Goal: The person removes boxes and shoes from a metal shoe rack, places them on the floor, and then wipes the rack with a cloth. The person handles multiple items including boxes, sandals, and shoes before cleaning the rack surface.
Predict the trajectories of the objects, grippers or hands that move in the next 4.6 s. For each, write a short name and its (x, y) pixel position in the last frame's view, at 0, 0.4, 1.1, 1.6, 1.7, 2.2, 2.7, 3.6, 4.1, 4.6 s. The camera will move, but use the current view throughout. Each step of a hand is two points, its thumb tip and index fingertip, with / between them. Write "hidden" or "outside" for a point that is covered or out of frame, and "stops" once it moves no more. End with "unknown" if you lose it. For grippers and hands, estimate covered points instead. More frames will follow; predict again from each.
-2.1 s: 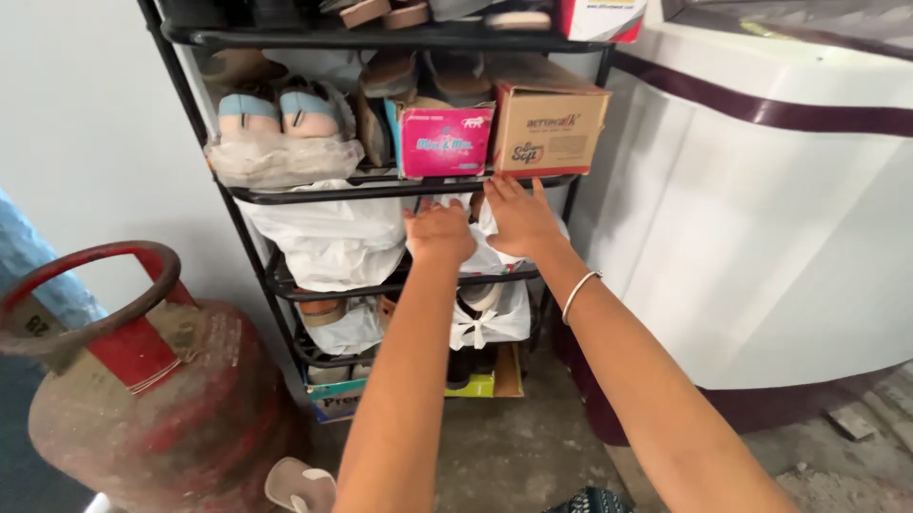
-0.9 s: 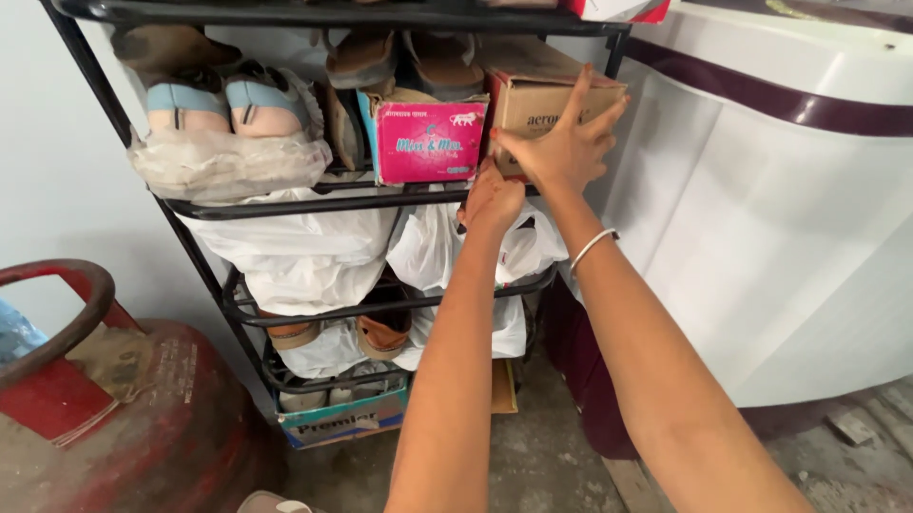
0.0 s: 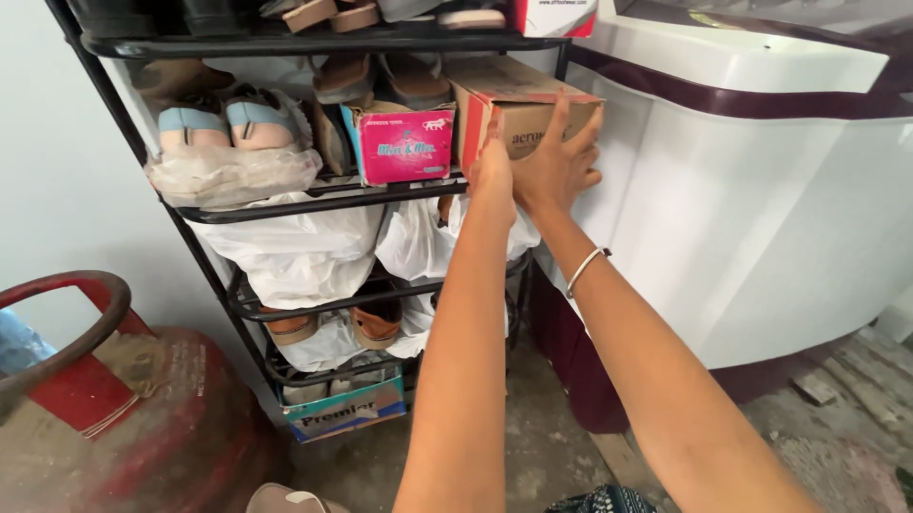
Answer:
brown Aerowalk shoe box: (525, 114) (531, 127) (534, 120) (548, 137) (548, 136) (572, 157) (568, 164) (579, 224) (608, 300) (575, 372)
left hand: (496, 109)/(490, 141) (509, 82)/(479, 162) (524, 113)/(484, 168) (537, 125)/(514, 161) (542, 129)/(546, 146) (532, 123)/(525, 132) (544, 143)/(518, 168) (527, 206)/(516, 203) (535, 281)/(537, 274) (523, 355)/(514, 342)
right hand: (489, 136)/(566, 88) (582, 72)/(624, 137) (563, 114)/(612, 141) (589, 133)/(630, 155) (592, 131)/(634, 157) (626, 149)/(647, 177) (690, 130)/(607, 167) (660, 233)/(610, 233) (651, 263)/(619, 257) (617, 352)/(588, 349)

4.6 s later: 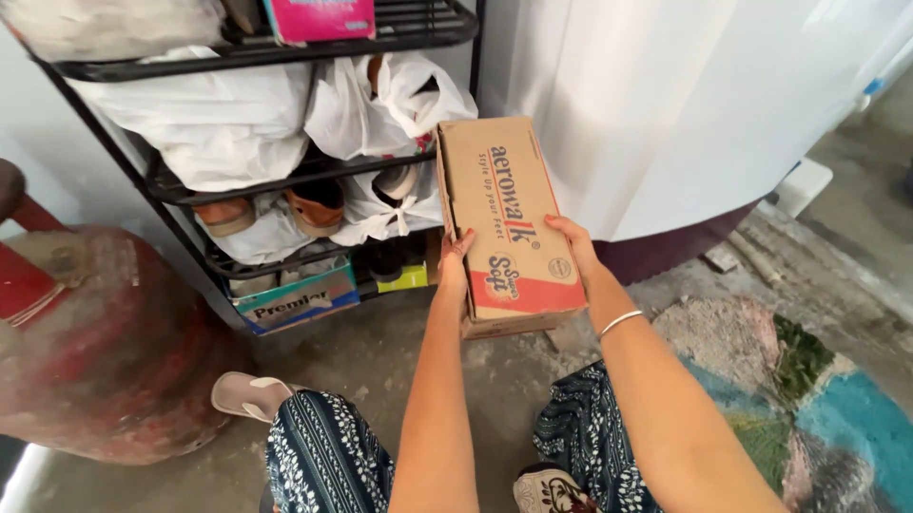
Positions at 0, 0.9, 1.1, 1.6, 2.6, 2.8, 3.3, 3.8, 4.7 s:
brown Aerowalk shoe box: (509, 225) (483, 309) (488, 317) (490, 321) (493, 328) stops
pink and turquoise Miss & Mrs shoe box: (320, 19) (320, 19) (320, 19) (320, 19) (320, 19) (320, 19) (320, 19) (320, 19) outside
left hand: (469, 234)/(461, 226) (472, 347)/(449, 340) (478, 360)/(452, 344) (478, 358)/(461, 348) (497, 317)/(488, 321) (481, 280)/(475, 290) (461, 181)/(436, 178) (408, 77)/(392, 94) (336, 85)/(289, 53)
right hand: (551, 219)/(527, 223) (521, 335)/(506, 337) (528, 346)/(512, 347) (525, 346)/(510, 346) (503, 321)/(498, 316) (491, 285)/(486, 282) (458, 146)/(426, 191) (402, 122)/(393, 124) (312, 57)/outside

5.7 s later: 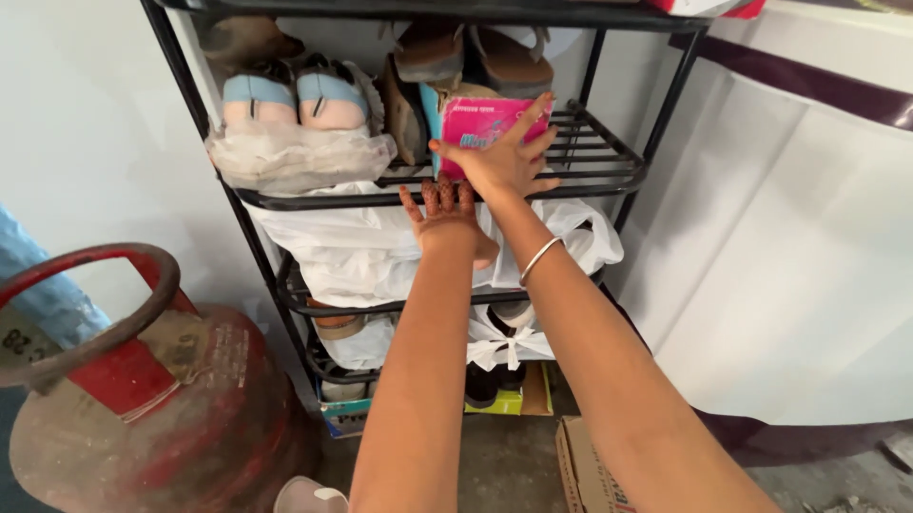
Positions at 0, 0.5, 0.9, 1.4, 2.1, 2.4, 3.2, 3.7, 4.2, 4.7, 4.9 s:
pair of brown sandals with white straps: (472, 60) (472, 60) (472, 60) (472, 60) (436, 41) (439, 39) (436, 29) (426, 21) (391, 17) (356, 10) (364, 23)
pink and turquoise Miss & Mrs shoe box: (485, 134) (483, 145) (480, 129) (479, 126) (437, 137) stops
left hand: (471, 262)/(460, 180) (499, 217)/(437, 166) (484, 223)/(438, 166) (456, 217)/(403, 162) (418, 62)/(391, 48) (417, 45)/(395, 83) (405, 33)/(383, 63) (383, 44)/(377, 67) (378, 65)/(368, 97) (391, 90)/(365, 130) (398, 89)/(355, 133)
right hand: (433, 145)/(553, 97) (441, 141)/(547, 99) (442, 148)/(549, 92) (441, 154)/(555, 89) (431, 58)/(438, 45) (436, 51)/(445, 43) (466, 74)/(521, 41) (468, 76)/(517, 53) (467, 77)/(527, 61) (460, 80)/(524, 45) (435, 42)/(477, 54)

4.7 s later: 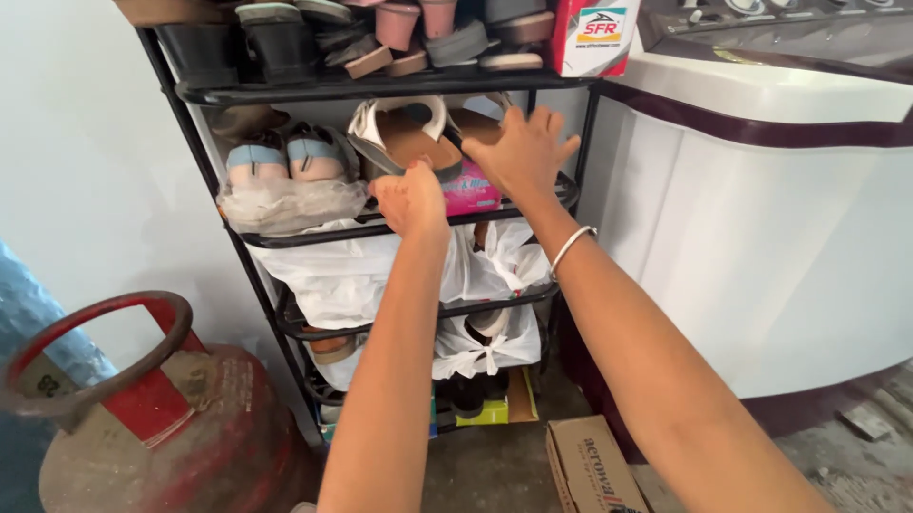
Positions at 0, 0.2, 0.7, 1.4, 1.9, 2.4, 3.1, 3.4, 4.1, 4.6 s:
pair of brown sandals with white straps: (435, 131) (435, 137) (457, 147) (459, 137) (455, 155) (466, 156) (452, 163) (460, 170) (478, 183) (557, 194)
left hand: (423, 155)/(404, 181) (426, 154)/(396, 184) (403, 185)/(434, 200) (431, 151)/(386, 148) (390, 146)/(352, 132) (411, 156)/(428, 123) (414, 150)/(375, 165) (411, 162)/(393, 174) (377, 209)/(416, 179) (437, 217)/(466, 190)
right hand: (466, 145)/(506, 120) (448, 122)/(476, 127) (461, 132)/(478, 126) (495, 103)/(503, 120) (471, 140)/(491, 129) (475, 134)/(469, 122) (462, 149)/(457, 138) (468, 152)/(470, 146) (487, 163)/(491, 160) (587, 153)/(580, 154)

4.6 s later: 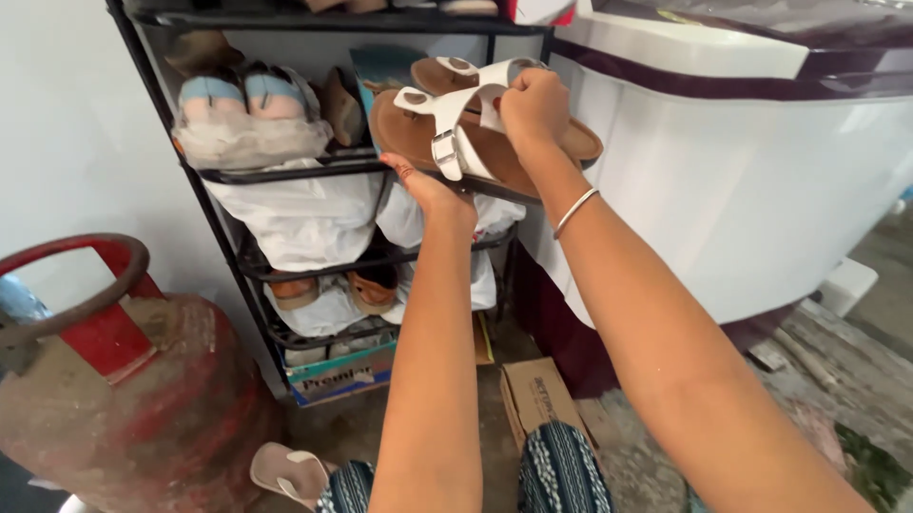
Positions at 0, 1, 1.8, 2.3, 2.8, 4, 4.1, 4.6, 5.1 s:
pair of brown sandals with white straps: (482, 128) (548, 330) (542, 399) (545, 406) (547, 424) stops
pink and turquoise Miss & Mrs shoe box: (388, 83) (388, 83) (388, 83) (388, 83) (388, 83) (419, 122) (422, 121) (424, 123) (442, 129)
left hand: (376, 158)/(406, 136) (497, 321)/(485, 337) (517, 398)/(507, 390) (526, 428)/(510, 413) (508, 339)/(516, 357) (405, 210)/(383, 167) (407, 211)/(385, 165) (410, 216)/(392, 177) (412, 211)/(384, 175)
right hand: (515, 98)/(509, 99) (558, 311)/(568, 314) (557, 399)/(561, 397) (554, 413)/(565, 405) (546, 334)/(552, 325) (399, 165)/(452, 111) (390, 158)/(448, 108) (397, 163)/(449, 117) (419, 168)/(473, 116)

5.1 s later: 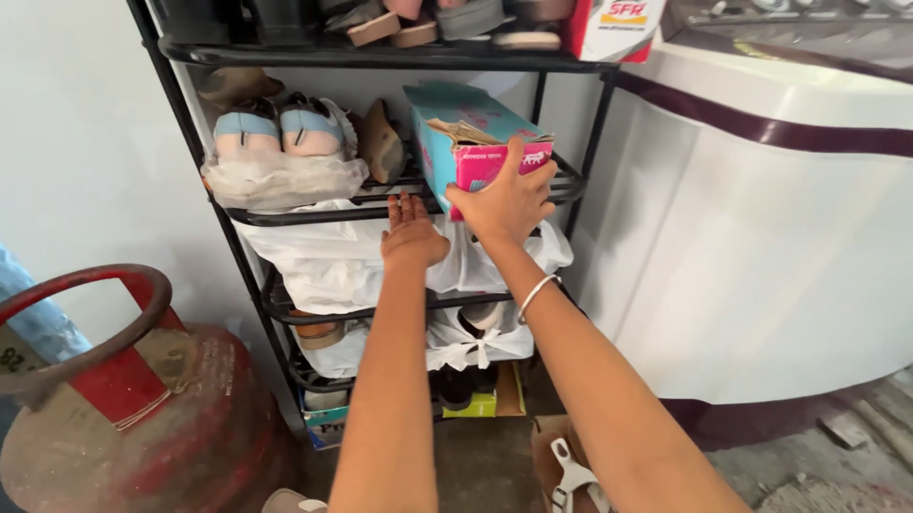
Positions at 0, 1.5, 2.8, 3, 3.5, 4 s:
pink and turquoise Miss & Mrs shoe box: (482, 151) (464, 185) (543, 402) (534, 449) (504, 495) outside
left hand: (441, 237)/(413, 194) (437, 175)/(452, 180) (494, 405)/(502, 388) (488, 456)/(497, 445) outside/(481, 506) outside
right hand: (452, 192)/(519, 135) (561, 164)/(560, 183) (596, 381)/(560, 379) (580, 442)/(548, 438) (544, 496)/(524, 494) outside

